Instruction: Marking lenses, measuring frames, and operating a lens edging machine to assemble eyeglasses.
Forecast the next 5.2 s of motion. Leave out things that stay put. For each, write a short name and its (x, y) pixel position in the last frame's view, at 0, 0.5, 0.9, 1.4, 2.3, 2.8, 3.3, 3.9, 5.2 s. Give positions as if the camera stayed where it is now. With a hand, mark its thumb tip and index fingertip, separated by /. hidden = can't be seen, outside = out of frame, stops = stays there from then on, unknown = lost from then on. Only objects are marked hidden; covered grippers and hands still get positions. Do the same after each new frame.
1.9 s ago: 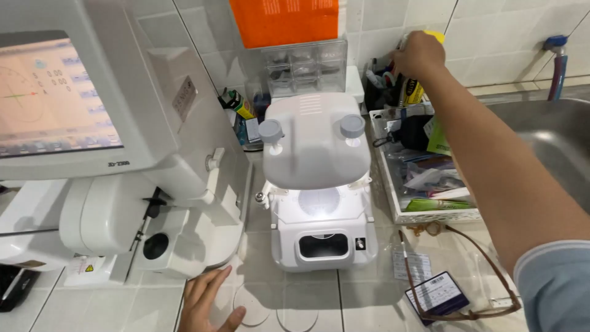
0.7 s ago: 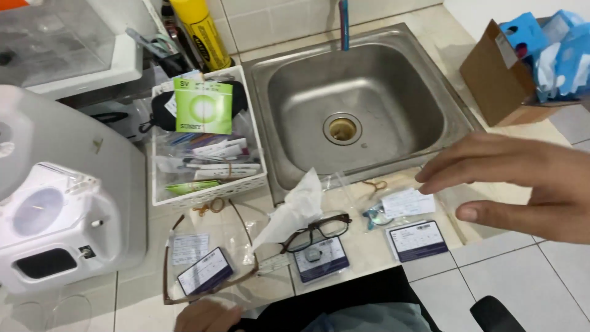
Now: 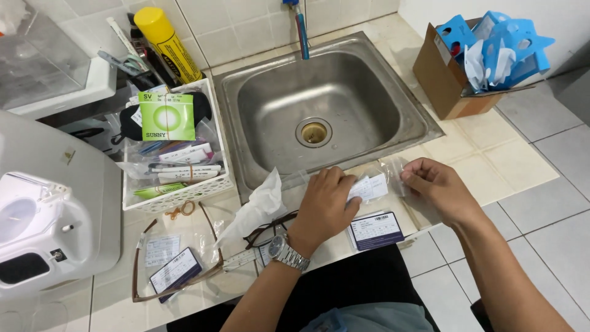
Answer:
blue and teal eyeglasses: hidden hidden hidden hidden (391, 197) hidden hidden (442, 163) (469, 164)
clear plastic bag with paper slips: (371, 186) (372, 183) (407, 195) (428, 200) (404, 190) (408, 183) (409, 185) (407, 187) (400, 192)
left hand: (357, 198)/(355, 180) (351, 191)/(357, 180) (384, 202)/(390, 189) (423, 195)/(411, 186) (358, 180)/(346, 205) (417, 212)/(440, 166) (418, 196)/(441, 170) (417, 192)/(414, 173) (408, 194)/(427, 150)
right hand: (406, 179)/(401, 176) (403, 168)/(404, 175) (435, 178)/(438, 171) (435, 199)/(419, 188) (455, 174)/(441, 166) (432, 174)/(420, 173) (433, 176)/(420, 170) (479, 154)/(465, 149) (406, 185)/(402, 182)

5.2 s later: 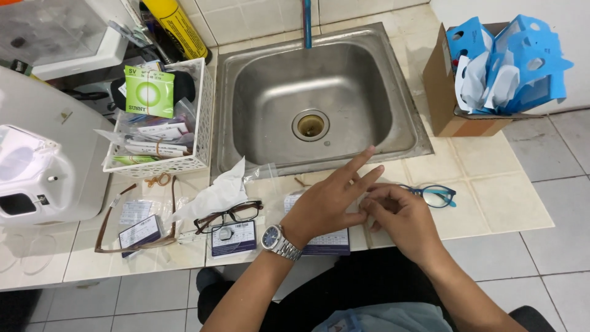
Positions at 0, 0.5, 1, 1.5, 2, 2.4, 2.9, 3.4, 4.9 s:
blue and teal eyeglasses: (420, 194) (420, 194) (420, 194) (420, 194) (420, 194) (420, 194) (409, 193) (375, 231) outside
clear plastic bag with paper slips: (355, 205) (355, 197) (355, 200) (346, 196) (346, 196) (343, 184) (327, 195) (296, 205) (296, 205)
left hand: (364, 208)/(383, 168) (370, 209)/(380, 163) (373, 207)/(384, 162) (348, 220)/(345, 164) (355, 213)/(357, 169) (356, 192)/(352, 161) (325, 211)/(323, 171) (306, 251)/(319, 214) (81, 300)/(102, 288)
right hand: (366, 199)/(365, 194) (376, 188)/(371, 179) (363, 195)/(363, 195) (362, 187)/(358, 185) (360, 187)/(360, 180) (329, 257)/(325, 238) (409, 194)/(413, 175) (389, 223)/(391, 218) (161, 314)/(159, 271)

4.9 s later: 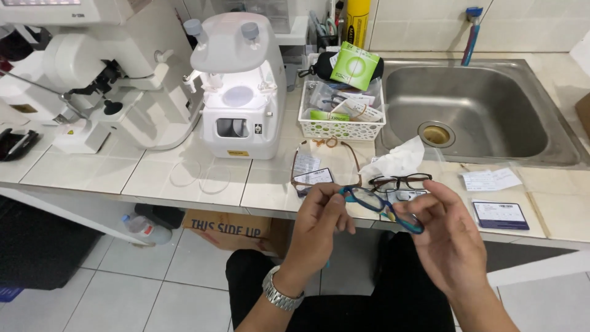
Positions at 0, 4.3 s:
blue and teal eyeglasses: (384, 207) (273, 179)
left hand: (341, 201)/(348, 199) (263, 188)/(279, 179)
right hand: (451, 215)/(427, 188) outside

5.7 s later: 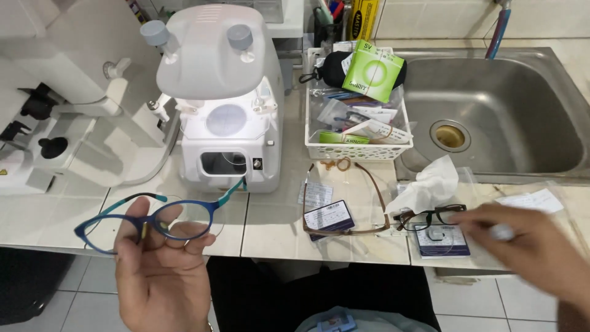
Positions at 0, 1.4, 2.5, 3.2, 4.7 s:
blue and teal eyeglasses: (147, 225) (226, 236) (302, 233) (310, 295) (274, 325)
grey marker pen: (501, 232) (444, 286) (537, 328) outside outside
small white ruler: (402, 231) (415, 253) (447, 254) (326, 297) (298, 317)
purple and white lens packet: (442, 240) (448, 243) (458, 246) stops
left hand: (126, 245)/(149, 203) (205, 247)/(231, 214) (283, 248)/(302, 212) (278, 317)/(306, 286) outside/(278, 310)
right hand: (472, 225)/(457, 218) (403, 273)/(404, 266) (509, 305)/(503, 265) (401, 303)/(395, 325) (344, 322)/(349, 298)

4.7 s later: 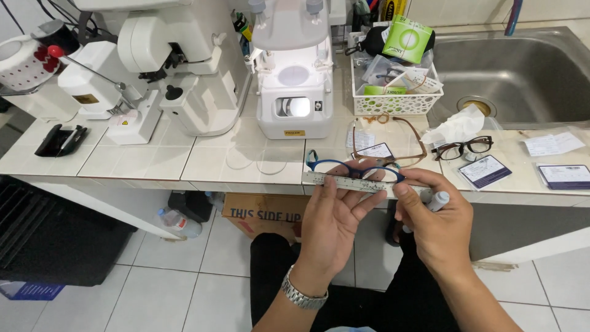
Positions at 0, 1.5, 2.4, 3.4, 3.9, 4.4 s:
blue and teal eyeglasses: (355, 170) (338, 167) (342, 119) (329, 110) (331, 110) (345, 120)
grey marker pen: (428, 208) (523, 193) (530, 136) (375, 122) (380, 122) (435, 112)
small white ruler: (365, 185) (351, 182) (350, 135) (326, 128) (331, 128) (353, 134)
left hand: (332, 177)/(356, 164) (310, 177)/(335, 162) (317, 125)/(343, 114) (318, 123)/(340, 115) (320, 123)/(342, 111) (321, 125)/(347, 114)
right hand: (400, 184)/(402, 174) (520, 194)/(510, 186) (508, 131)/(516, 122) (343, 123)/(338, 109) (349, 120)/(341, 107) (398, 106)/(389, 92)

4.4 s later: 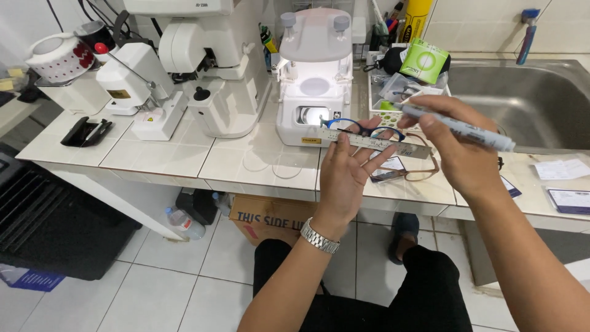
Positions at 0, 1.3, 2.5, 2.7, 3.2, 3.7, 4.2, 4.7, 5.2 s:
blue and teal eyeglasses: (363, 130) (570, 190) stops
grey marker pen: (455, 126) outside (525, 159) (534, 67) (409, 6) outside (400, 5) hidden hidden
small white ruler: (373, 143) (470, 228) (448, 167) (414, 125) (372, 35) outside hidden hidden hidden
left hand: (345, 132)/(368, 123) (504, 204)/(497, 216) (474, 172)/(472, 183) (420, 123)/(437, 133) (379, 20)/(384, 19) outside (382, 2)/(383, 15) outside/(374, 7) outside
right hand: (420, 118)/(412, 105) outside (497, 163)/(477, 184) (488, 71)/(480, 72) outside/(409, 4) outside (402, 12)/(395, 6) (531, 23)/(515, 10) outside

